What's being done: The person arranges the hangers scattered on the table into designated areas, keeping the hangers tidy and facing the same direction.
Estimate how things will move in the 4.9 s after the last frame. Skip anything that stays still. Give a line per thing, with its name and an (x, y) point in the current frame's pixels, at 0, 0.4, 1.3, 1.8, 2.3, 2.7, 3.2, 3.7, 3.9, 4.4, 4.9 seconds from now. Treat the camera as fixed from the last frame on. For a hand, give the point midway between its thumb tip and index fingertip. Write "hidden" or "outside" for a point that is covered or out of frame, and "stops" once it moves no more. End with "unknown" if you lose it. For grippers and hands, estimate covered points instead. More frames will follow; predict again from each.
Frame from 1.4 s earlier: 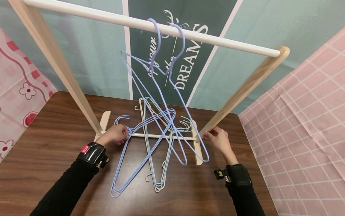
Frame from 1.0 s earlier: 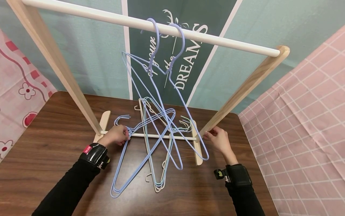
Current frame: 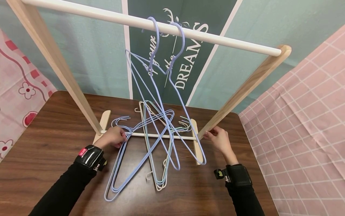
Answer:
blue wire hanger: (137, 143) (135, 143) (130, 140) (126, 137) (119, 128) (114, 124) (112, 124) (109, 124) (110, 120) (111, 113) (110, 105)
left hand: (126, 142) (126, 141) (120, 137) (116, 132) (111, 122) (110, 119) (110, 118) (110, 116) (111, 116) (110, 111) (113, 104)

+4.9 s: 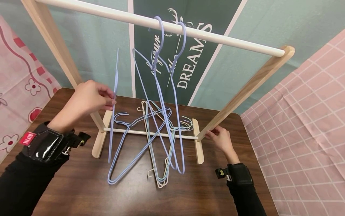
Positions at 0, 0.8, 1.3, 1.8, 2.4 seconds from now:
blue wire hanger: (114, 102) (123, 86) (130, 78) (137, 71) hidden
left hand: (117, 102) (126, 86) (132, 81) (141, 73) unknown

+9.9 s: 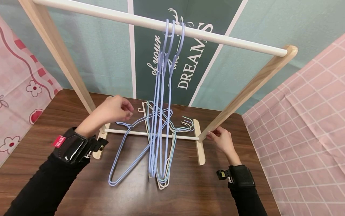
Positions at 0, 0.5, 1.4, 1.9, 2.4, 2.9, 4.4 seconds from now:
left hand: (132, 114) (128, 120) (128, 129) (128, 132) (128, 133) (127, 132) (131, 128)

